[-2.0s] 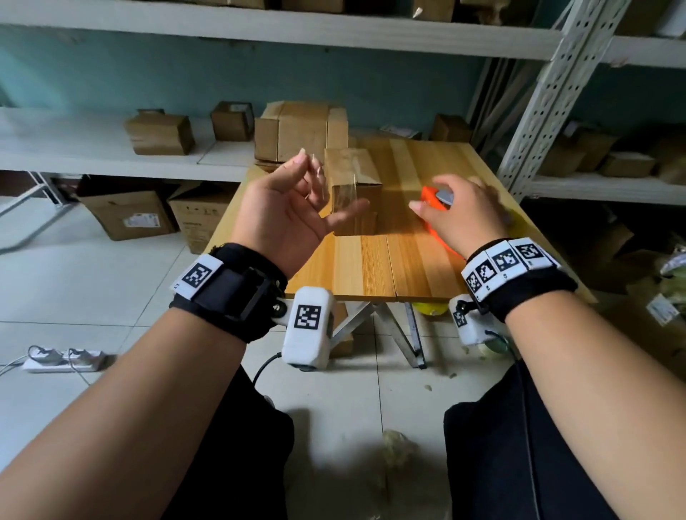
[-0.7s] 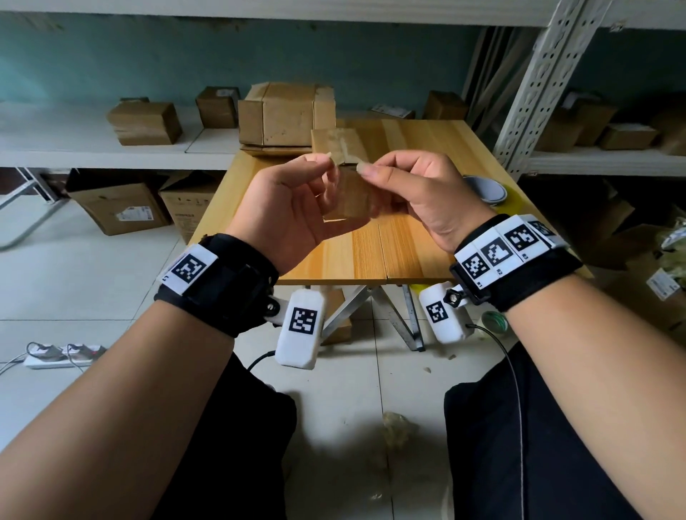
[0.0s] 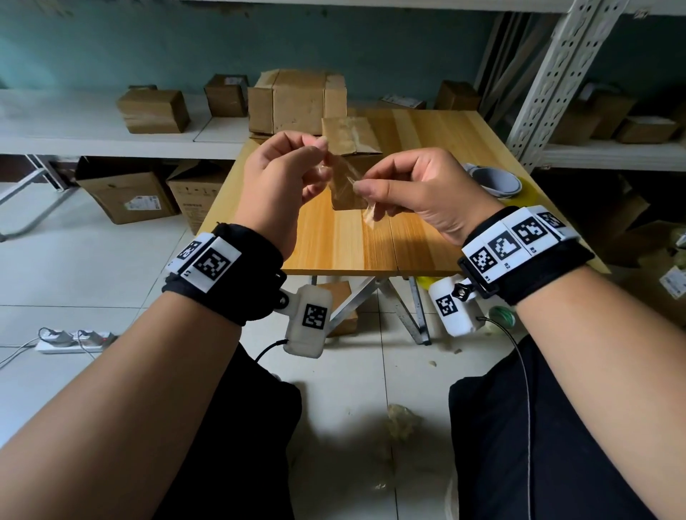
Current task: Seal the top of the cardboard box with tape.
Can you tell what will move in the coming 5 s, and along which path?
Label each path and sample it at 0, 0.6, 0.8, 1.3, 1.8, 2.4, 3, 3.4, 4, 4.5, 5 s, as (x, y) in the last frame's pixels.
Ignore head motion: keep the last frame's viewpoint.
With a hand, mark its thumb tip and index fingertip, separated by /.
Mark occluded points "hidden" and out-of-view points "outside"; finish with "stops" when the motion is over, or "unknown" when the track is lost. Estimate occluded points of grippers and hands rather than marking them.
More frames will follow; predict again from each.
strip of clear tape: (348, 180) (337, 178) (334, 176) (333, 168) (341, 155) (330, 154) (333, 162) (342, 164) stops
left hand: (325, 151)/(322, 153) (310, 145)/(311, 146) (299, 142)/(301, 141) (295, 144)/(296, 142) (320, 153)/(296, 143) (305, 152)/(297, 151) (306, 151)/(297, 150) (310, 152)/(306, 146) (312, 153)/(312, 147) (310, 149)/(309, 141) (307, 153)/(301, 145)
right hand: (362, 189)/(362, 188) (369, 185)/(364, 177) (367, 184)/(368, 168) (359, 180)/(369, 173) (350, 184)/(355, 153) (351, 176)/(357, 152) (357, 174)/(375, 145) (372, 177)/(381, 156) (393, 172)/(397, 152) (383, 167)/(385, 143) (377, 193)/(379, 156)

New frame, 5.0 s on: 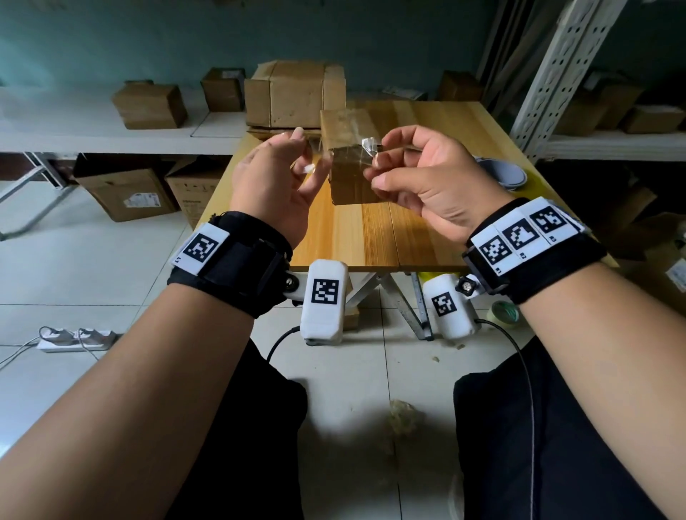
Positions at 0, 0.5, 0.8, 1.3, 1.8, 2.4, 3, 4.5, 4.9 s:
strip of clear tape: (343, 152) (350, 168) (349, 169) (342, 158) (349, 151) (360, 126) (357, 141) (355, 151) (354, 163)
left hand: (304, 145)/(298, 137) (315, 147)/(308, 140) (316, 146)/(305, 143) (305, 153)/(293, 147) (305, 143)/(293, 142) (318, 126)/(310, 129) (316, 130)/(314, 135) (314, 135)/(312, 142) (315, 152)/(313, 158)
right hand: (377, 186)/(378, 148) (382, 173)/(372, 173) (380, 170)/(380, 173) (390, 149)/(386, 155) (402, 131)/(393, 138) (400, 101)/(408, 117) (400, 120)/(400, 142) (390, 131)/(395, 146) (385, 141)/(391, 154)

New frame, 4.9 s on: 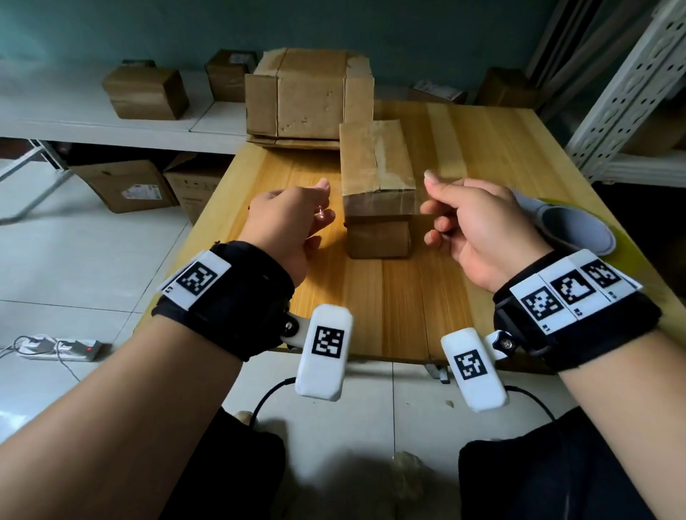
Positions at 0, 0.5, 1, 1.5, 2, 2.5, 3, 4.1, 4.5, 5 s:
small cardboard box: (377, 189) (377, 189) (377, 189) (376, 191) (383, 190) (381, 198) (382, 192) (387, 218) (393, 216) (397, 219)
strip of clear tape: (377, 202) (377, 202) (377, 203) (378, 202) (384, 197) (378, 202) (360, 195) (388, 220) (393, 210) (397, 209)
left hand: (328, 184)/(325, 188) (330, 186)/(320, 189) (335, 191)/(329, 200) (340, 195)/(336, 203) (343, 200)/(338, 209) (335, 210)/(340, 225) (323, 209)/(345, 214) (354, 190)/(345, 206) (352, 182)/(347, 205) (351, 185)/(359, 210)
right hand: (423, 177)/(428, 194) (421, 180)/(426, 196) (416, 186)/(425, 191) (413, 185)/(416, 187) (429, 178)/(433, 180) (435, 191)/(418, 194) (414, 174)/(358, 196) (427, 202)/(424, 203) (440, 202)/(429, 206) (440, 187)/(434, 229)

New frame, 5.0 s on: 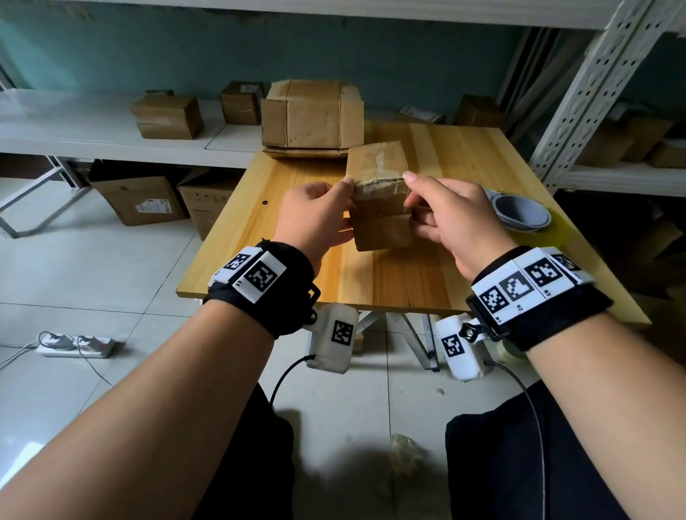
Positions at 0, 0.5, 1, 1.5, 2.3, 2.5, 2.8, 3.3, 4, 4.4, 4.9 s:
small cardboard box: (381, 196) (384, 196) (386, 196) (383, 198) (384, 192) (384, 190) (385, 196) (381, 181) (374, 161) (377, 154) (386, 170)
left hand: (346, 173)/(353, 192) (354, 181)/(357, 194) (361, 190)/(352, 198) (359, 196)/(351, 199) (355, 201)/(347, 203) (354, 198)/(348, 203) (360, 197)/(351, 204) (377, 202)/(318, 161) (404, 190)/(313, 161) (399, 180)/(313, 156) (393, 190)/(328, 155)
right hand: (410, 171)/(407, 202) (410, 179)/(412, 200) (412, 183)/(413, 196) (410, 174)/(408, 201) (406, 199)/(415, 208) (407, 194)/(418, 206) (408, 184)/(431, 187) (421, 180)/(408, 150) (450, 152)/(450, 115) (455, 149)/(469, 101) (473, 122)/(429, 137)

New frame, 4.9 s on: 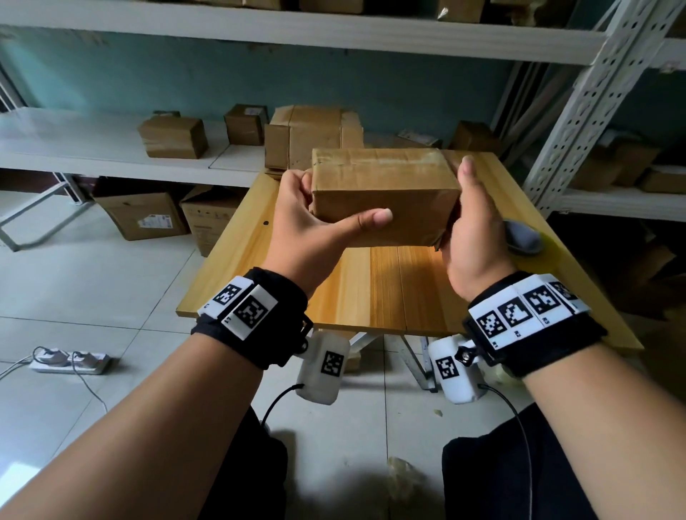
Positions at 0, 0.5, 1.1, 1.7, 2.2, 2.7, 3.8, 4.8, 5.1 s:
small cardboard box: (384, 197) (383, 195) (380, 228) (378, 230) (369, 228) (361, 227) (377, 231) (367, 236) (369, 235)
left hand: (390, 217)/(328, 182) (391, 225)/(328, 175) (365, 203)/(352, 203) (321, 193)/(339, 200) (338, 195)/(329, 205) (324, 197)/(318, 199) (347, 195)/(339, 202) (347, 202)/(341, 204) (371, 222)/(326, 205)
right hand: (466, 155)/(425, 166) (430, 159)/(411, 178) (397, 200)/(423, 186) (420, 195)/(409, 210) (379, 187)/(407, 200) (387, 181)/(395, 197) (416, 202)/(428, 212) (395, 204)/(399, 218) (371, 209)/(406, 212)

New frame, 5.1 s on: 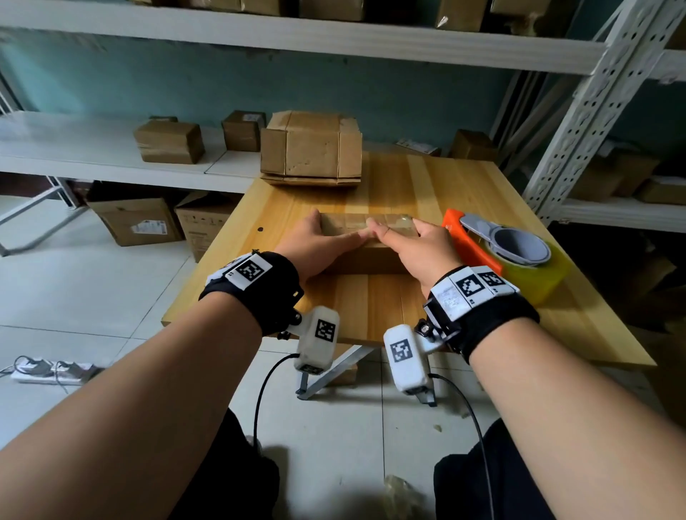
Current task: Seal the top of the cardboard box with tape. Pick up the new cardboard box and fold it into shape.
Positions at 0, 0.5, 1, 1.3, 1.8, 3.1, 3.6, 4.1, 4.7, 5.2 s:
small cardboard box: (367, 242) (368, 244) (367, 245) (365, 247) (366, 252) (352, 175) (361, 175) (368, 202) (360, 229) (360, 229)
left hand: (369, 229)/(322, 211) (354, 252)/(325, 253) (333, 205)/(326, 237) (334, 210)/(324, 233) (346, 212)/(326, 247) (294, 171)/(298, 190) (319, 193)/(287, 161) (340, 178)/(311, 193) (290, 158)/(284, 174) (219, 151)/(241, 162)
right hand: (369, 215)/(404, 219) (373, 219)/(414, 251) (370, 219)/(412, 230) (375, 223)/(411, 256) (402, 214)/(422, 248) (391, 192)/(411, 171) (386, 176)/(420, 170) (419, 158)/(421, 175) (424, 154)/(433, 173) (497, 138)/(479, 130)

